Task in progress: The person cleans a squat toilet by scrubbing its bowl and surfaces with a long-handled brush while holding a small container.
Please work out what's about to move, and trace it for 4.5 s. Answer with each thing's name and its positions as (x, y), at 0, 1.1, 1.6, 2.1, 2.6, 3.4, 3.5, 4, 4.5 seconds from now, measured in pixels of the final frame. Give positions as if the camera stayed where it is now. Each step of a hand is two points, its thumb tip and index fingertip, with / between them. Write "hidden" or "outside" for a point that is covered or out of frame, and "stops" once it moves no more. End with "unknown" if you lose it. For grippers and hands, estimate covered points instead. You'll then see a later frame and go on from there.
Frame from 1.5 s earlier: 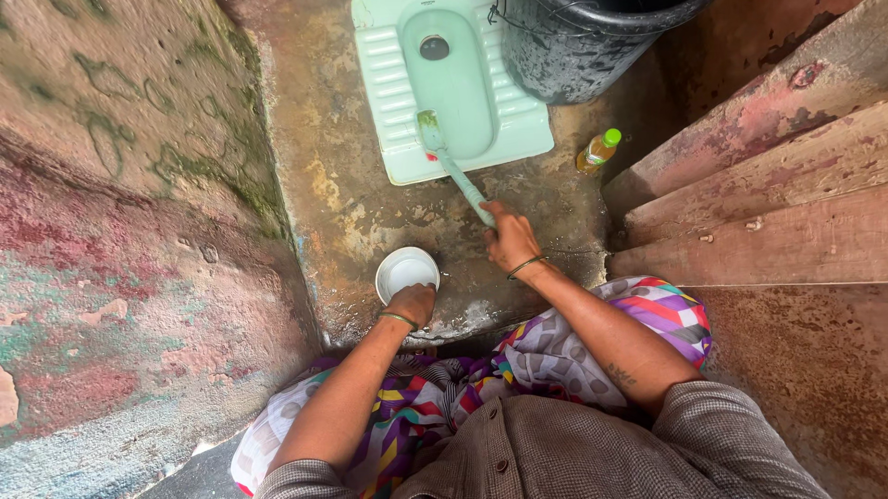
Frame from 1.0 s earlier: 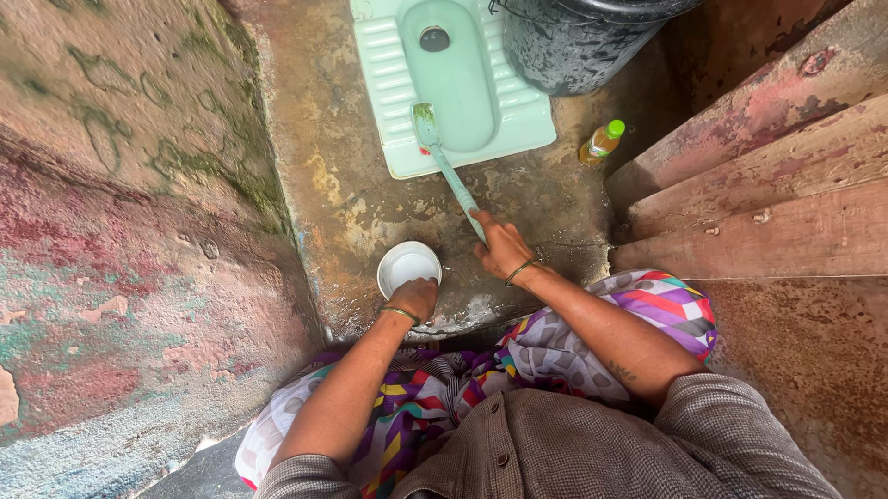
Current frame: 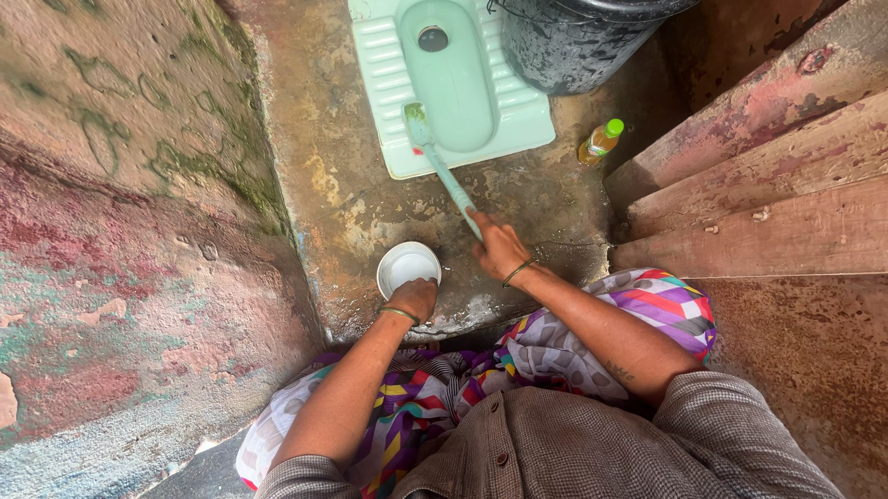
mint green long-handled toilet brush: (441, 168) (429, 176) (446, 167) (415, 187) (431, 171) (529, 148) (549, 148) (490, 167) (436, 177)
right hand: (482, 245)/(472, 207) (476, 247)/(457, 219) (487, 234)/(470, 208) (467, 248)/(451, 221) (474, 246)/(458, 216) (547, 207)/(543, 191) (564, 202)/(563, 196) (510, 239)/(501, 215) (491, 253)/(464, 227)

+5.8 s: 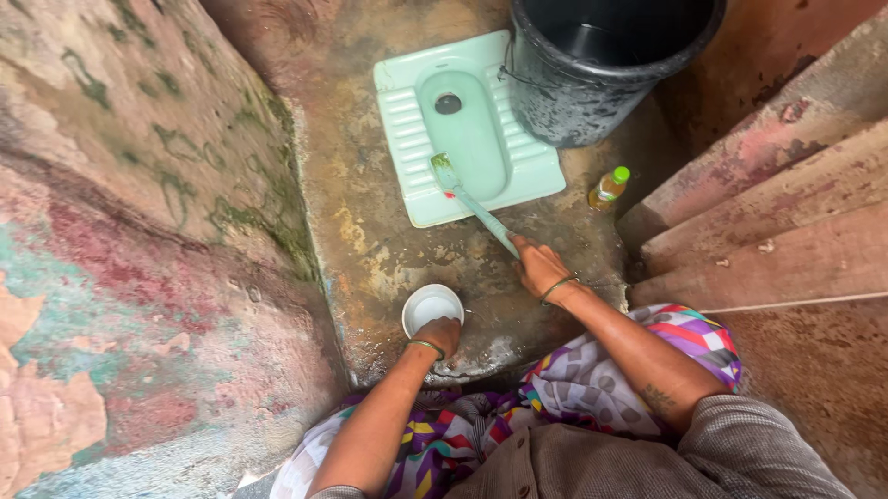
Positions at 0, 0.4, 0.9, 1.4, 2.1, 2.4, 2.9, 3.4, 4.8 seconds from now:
mint green long-handled toilet brush: (475, 205) (449, 186) (399, 111) (441, 212) (442, 142) (446, 143) (498, 199) (478, 180) (475, 178)
right hand: (520, 262)/(509, 231) (506, 229)/(486, 206) (441, 153)/(429, 131) (507, 255)/(483, 230) (478, 185)/(470, 165) (480, 189)/(474, 170) (543, 243)/(534, 218) (516, 226)/(509, 202) (518, 231)/(507, 202)

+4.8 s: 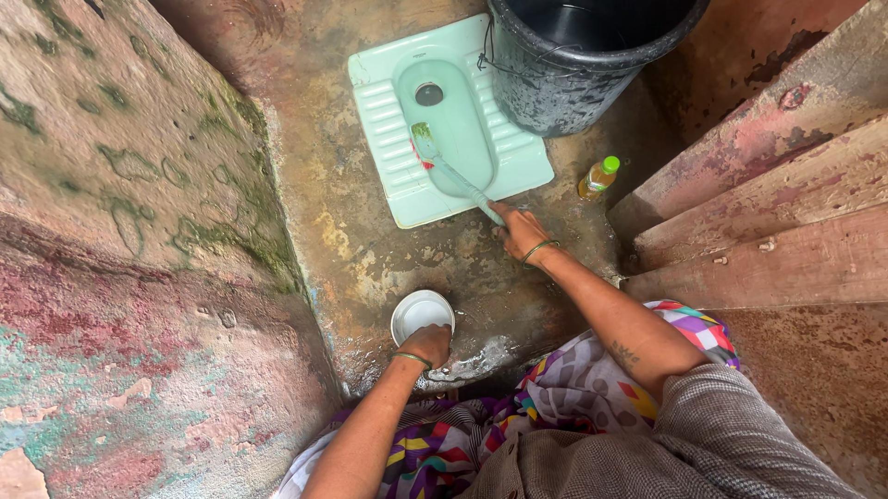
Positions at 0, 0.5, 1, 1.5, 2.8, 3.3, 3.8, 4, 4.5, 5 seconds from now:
mint green long-handled toilet brush: (457, 177) (462, 196) (418, 224) (447, 180) (483, 190) (498, 187) (476, 194) (480, 188) (447, 213) (400, 112)
right hand: (504, 232)/(492, 202) (527, 238)/(511, 212) (484, 253)/(466, 228) (495, 232)/(488, 205) (522, 235)/(522, 217) (533, 217)/(530, 211) (507, 225)/(502, 208) (510, 205)/(505, 194) (508, 262)/(495, 234) (433, 153)/(421, 137)

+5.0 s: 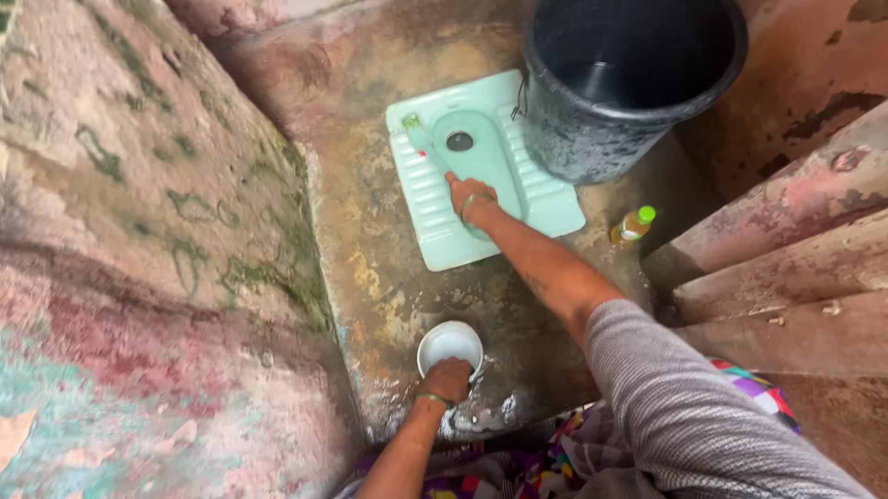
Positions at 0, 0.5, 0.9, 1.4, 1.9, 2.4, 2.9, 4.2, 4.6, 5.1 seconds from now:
mint green long-handled toilet brush: (431, 154) (479, 281) (428, 175) (462, 252) (562, 254) (457, 261) (409, 166) (509, 229) (505, 187) (504, 202)
left hand: (461, 379)/(463, 374) (461, 372)/(465, 368) (469, 381)/(465, 375) (482, 374)/(466, 366) stops
right hand: (462, 193)/(451, 178) (553, 328)/(528, 310) (464, 216)/(450, 200) (526, 308)/(502, 286) (607, 322)/(600, 290) (514, 314)/(497, 292) (448, 202)/(440, 194) (544, 246)/(539, 228) (523, 216)/(523, 214) (537, 224)/(532, 218)

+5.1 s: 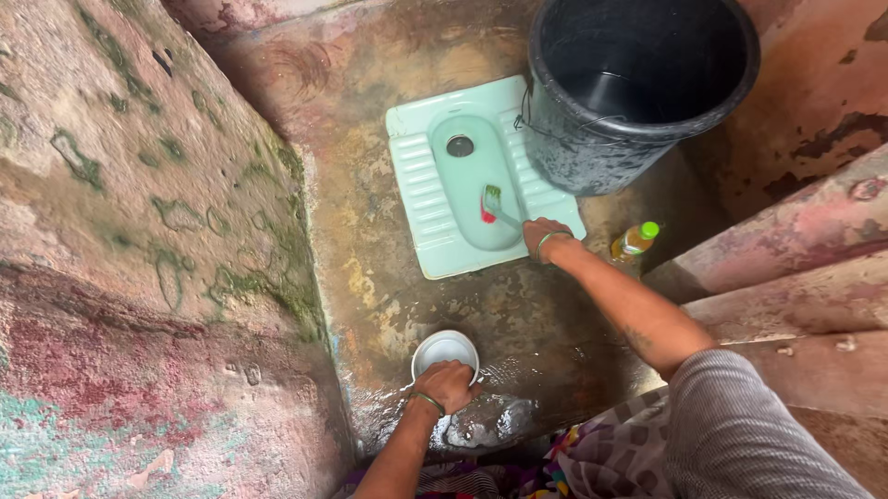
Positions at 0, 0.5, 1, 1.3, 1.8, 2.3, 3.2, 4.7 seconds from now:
mint green long-handled toilet brush: (506, 216) (472, 185) (479, 145) (471, 138) (464, 152) (454, 156) (520, 236) (598, 260)
right hand: (539, 241)/(534, 234) (491, 210)/(490, 197) (487, 159)/(486, 157) (480, 137)/(481, 136) (475, 177)/(476, 166) (453, 172)/(458, 170) (548, 265)/(546, 262) (630, 317)/(629, 297)

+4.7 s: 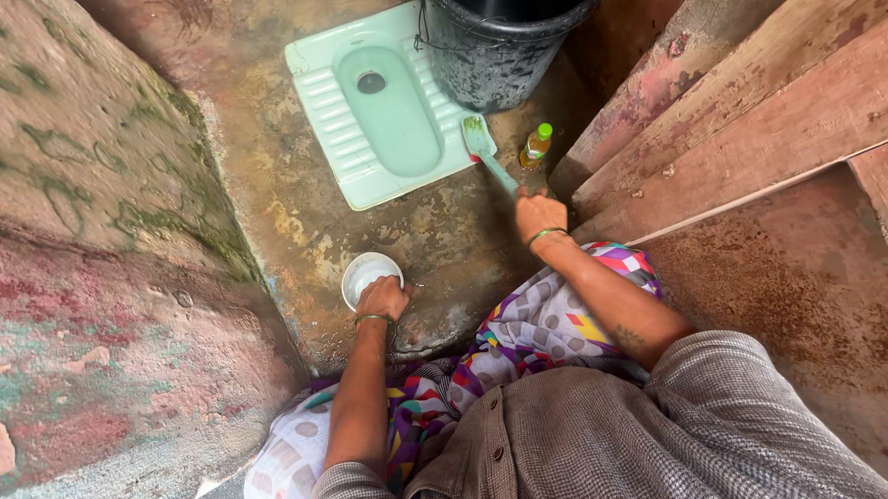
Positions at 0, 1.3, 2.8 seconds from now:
mint green long-handled toilet brush: (494, 165) (484, 171) (387, 209)
right hand: (527, 211)/(525, 194) (531, 210)/(523, 200) (447, 223)/(434, 217)

